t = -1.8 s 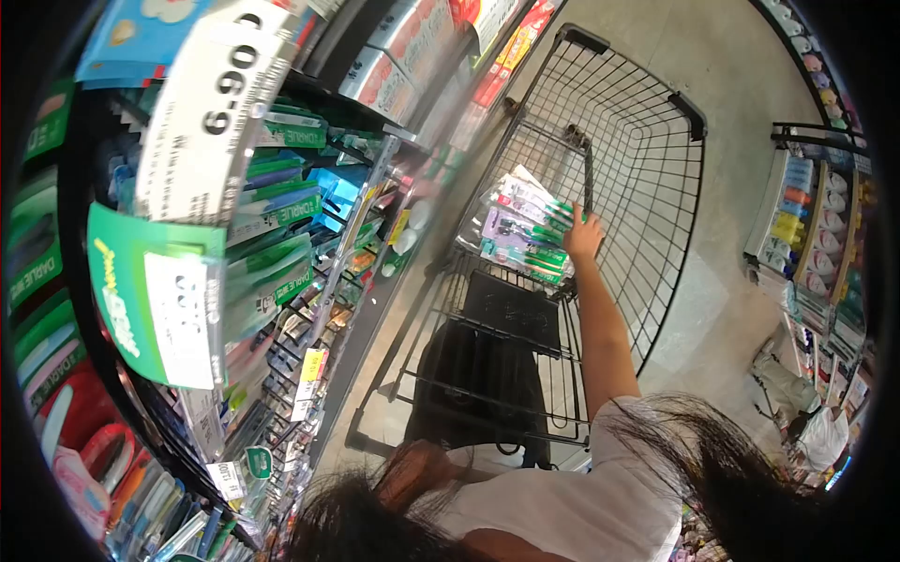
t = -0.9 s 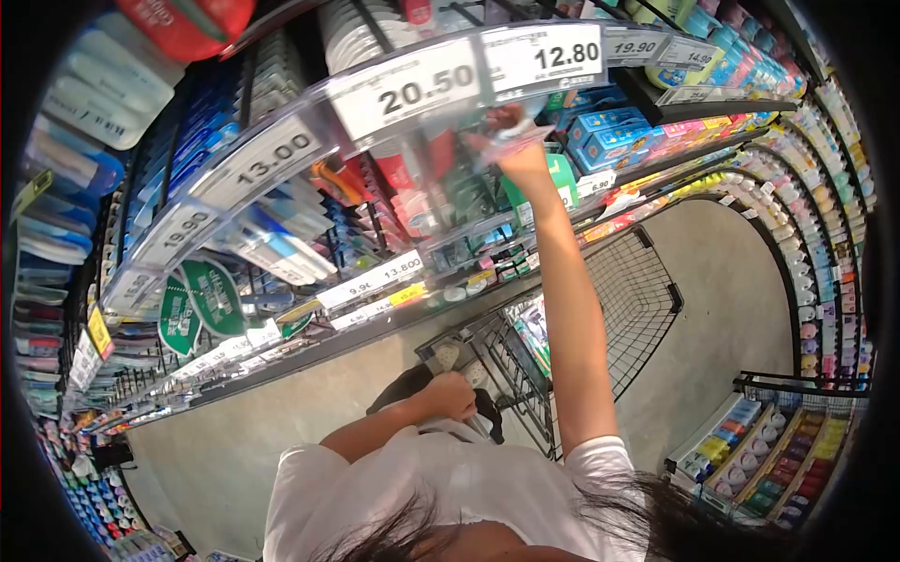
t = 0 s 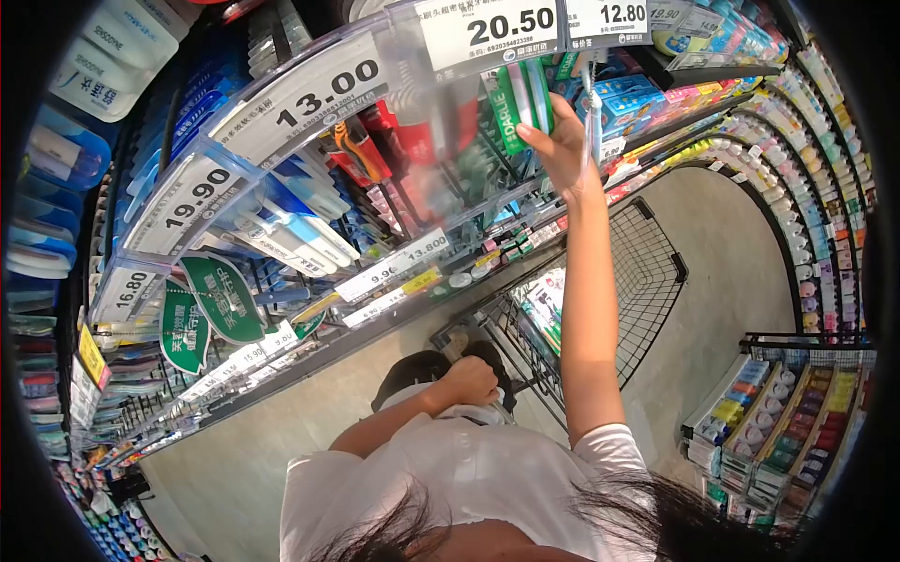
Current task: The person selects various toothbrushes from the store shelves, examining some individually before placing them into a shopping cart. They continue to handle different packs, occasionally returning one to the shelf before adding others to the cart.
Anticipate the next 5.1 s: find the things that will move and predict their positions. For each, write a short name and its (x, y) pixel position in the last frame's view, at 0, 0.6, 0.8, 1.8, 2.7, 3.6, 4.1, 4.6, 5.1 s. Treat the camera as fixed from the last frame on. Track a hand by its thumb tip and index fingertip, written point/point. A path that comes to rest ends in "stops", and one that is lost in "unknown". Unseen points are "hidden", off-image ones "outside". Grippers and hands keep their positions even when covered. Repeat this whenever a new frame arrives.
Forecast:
black wire shopping cart: (570, 306) (570, 306) (570, 306) (570, 306) (570, 306) (568, 332) (536, 363) (526, 365) (539, 353)
green and white Darlie toothbrush pack: (525, 93) (561, 106) (572, 107) (565, 311) stops
red Colgate twin toothbrush pack: hidden hidden hidden hidden hidden (416, 104) (416, 104) (416, 104) (449, 134)
pink promotional tag with sample toothbrush: (592, 129) (579, 144) (593, 148) hidden (498, 131) stops
left hand: (495, 394)/(480, 388) (489, 392)/(475, 388) (486, 393)/(474, 389) (488, 388)/(479, 386) (495, 391)/(486, 390) (487, 424)/(468, 419) (429, 454)/(414, 447) (421, 455)/(407, 446) (421, 448)/(408, 439)
right hand: (516, 130)/(526, 96) (580, 184)/(597, 128) (592, 187)/(605, 133) (580, 325)/(590, 320) (549, 366)/(555, 363) (536, 394)/(543, 391) (513, 367)/(521, 363) (410, 167)/(486, 126) (398, 188)/(487, 153)

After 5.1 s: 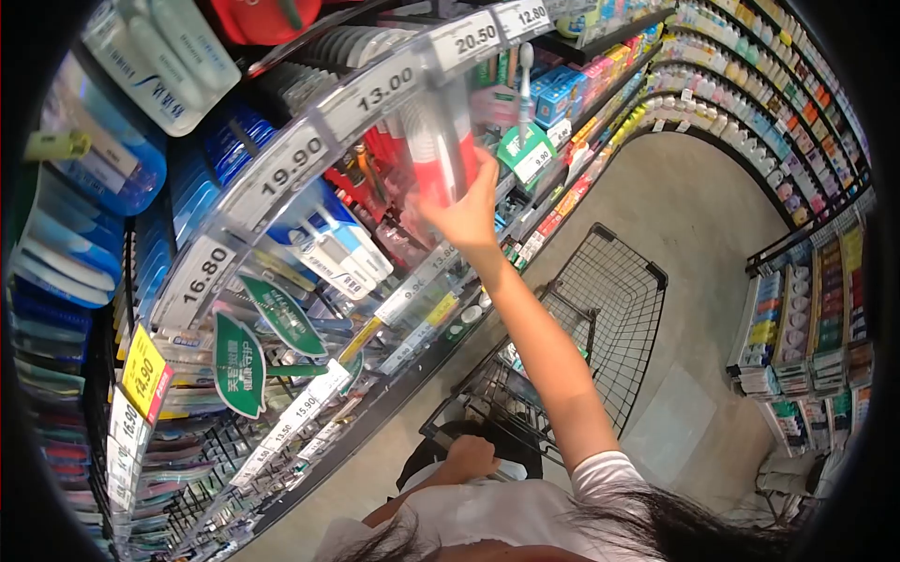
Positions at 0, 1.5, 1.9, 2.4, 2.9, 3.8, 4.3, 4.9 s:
red Colgate twin toothbrush pack: (442, 140) (571, 314) (569, 293) (569, 293) (569, 293) (569, 293) hidden hidden
red Colgate twin toothbrush pack: hidden hidden (303, 95) (303, 95) (467, 128) (590, 314) (565, 305) (569, 306)
right hand: (413, 197)/(472, 150) (586, 341)/(598, 316) (550, 327)/(566, 312) (408, 182)/(453, 133) (422, 186)/(471, 143) (591, 347)/(610, 327) (579, 326)/(587, 307) (548, 401)/(553, 396)

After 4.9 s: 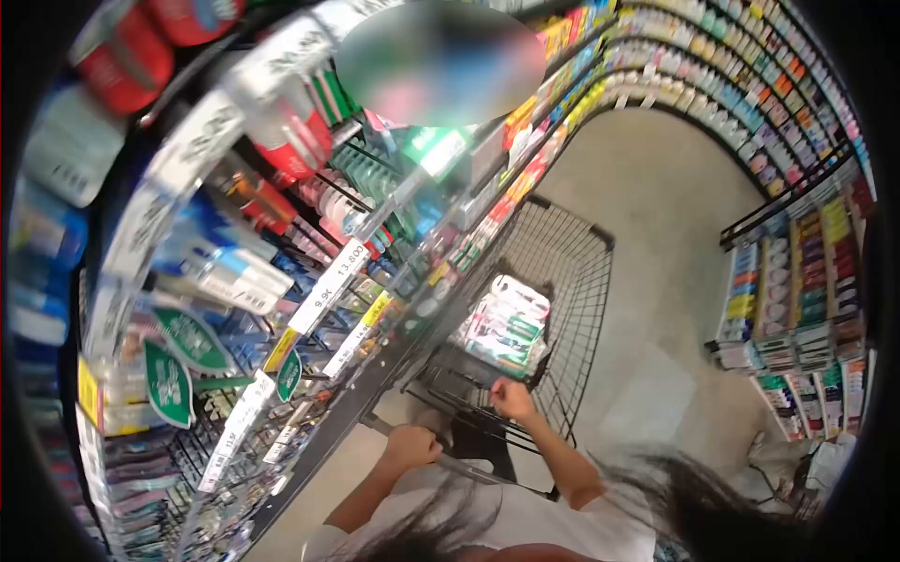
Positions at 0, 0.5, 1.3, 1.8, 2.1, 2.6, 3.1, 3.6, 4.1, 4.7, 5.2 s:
black wire shopping cart: (517, 334) (437, 483) (437, 483) (496, 388) (501, 379) (511, 362) (514, 347) (528, 315) (542, 295) (544, 265) (544, 262)

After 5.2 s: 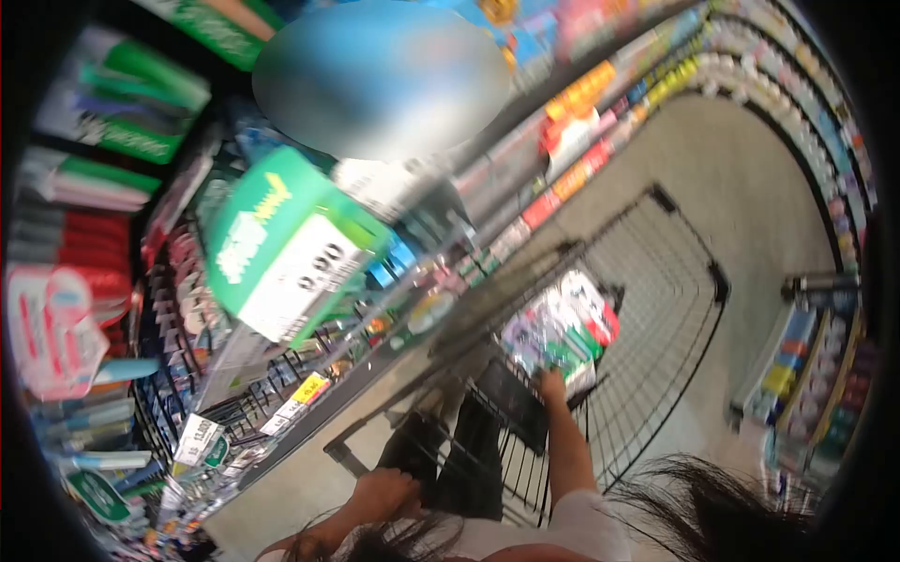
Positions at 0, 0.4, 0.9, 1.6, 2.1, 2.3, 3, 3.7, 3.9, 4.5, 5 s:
black wire shopping cart: (570, 344) (583, 361) stops
green pack of orange and teal toothbrushes: (532, 357) (553, 342) hidden hidden hidden hidden hidden hidden hidden hidden hidden
green pack of orange and teal toothbrushes: hidden hidden hidden hidden hidden hidden (544, 360) (571, 364) (600, 354) outside outside
left hand: (413, 501)/(405, 493) (421, 501)/(410, 495) (434, 505)/(432, 494) (442, 494)/(435, 487) (433, 500)/(427, 496) (430, 511)/(422, 504) (434, 508)/(431, 502) (444, 504)/(438, 502) (442, 509)/(432, 504) (448, 507)/(438, 498) (444, 511)/(429, 500)
right hand: (532, 379)/(538, 370) (553, 369)/(563, 365) unknown

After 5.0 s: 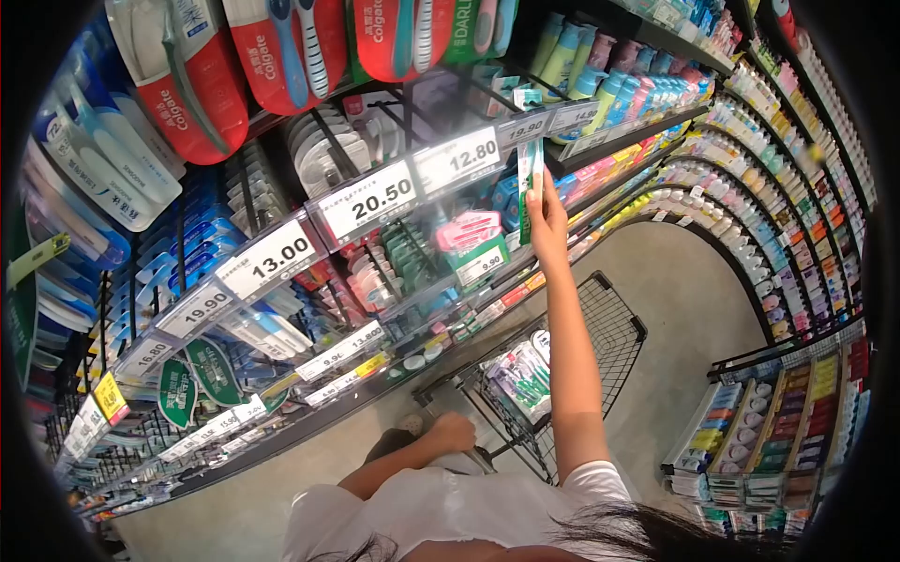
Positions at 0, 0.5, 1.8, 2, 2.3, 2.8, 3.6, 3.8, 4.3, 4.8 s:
black wire shopping cart: (541, 375) (541, 375) (531, 390) (530, 389) (529, 382) stops
green pack of orange and teal toothbrushes: (530, 166) hidden (476, 141) (476, 141) hidden hidden hidden hidden hidden hidden
purple and green toothbrush pack: hidden hidden (518, 384) (530, 377) (530, 313) (500, 198) (492, 187) (498, 188) (493, 190) (487, 188)
left hand: (473, 440)/(459, 438) (462, 446)/(450, 446) (452, 449)/(450, 445) stops
right hand: (530, 191)/(541, 165) (555, 312)/(558, 306) (524, 410)/(527, 404) (531, 405)/(539, 399) (530, 339)/(540, 329) (506, 214)/(521, 187) (498, 207)/(514, 177) (510, 208)/(523, 180) (512, 207)/(523, 179) (500, 201)/(509, 174)

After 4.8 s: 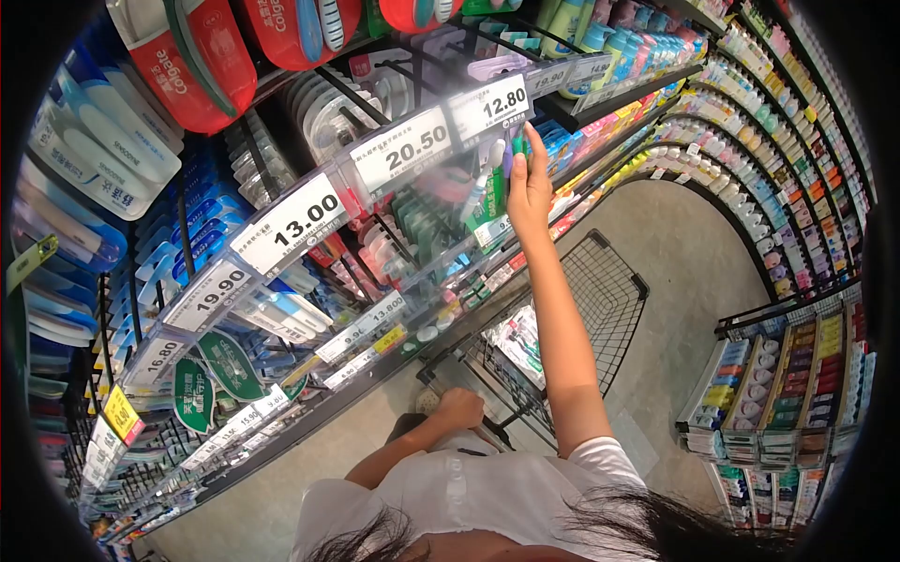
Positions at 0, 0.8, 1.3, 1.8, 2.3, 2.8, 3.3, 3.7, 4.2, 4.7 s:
purple and green toothbrush pack: hidden hidden hidden (523, 342) (525, 348) (530, 340) (593, 267) (519, 165) (500, 163) (522, 147)
pink promotional tag with sample toothbrush: (450, 183) (475, 175) (441, 207) stops
right hand: (520, 155)/(526, 128) (481, 147)/(491, 118) (567, 329)/(573, 322) (532, 361)/(540, 348) (532, 363)/(534, 358) (534, 362)/(533, 361) (583, 299)/(607, 277) (519, 194)/(544, 157) (500, 178)/(524, 137) (520, 177)/(550, 147)

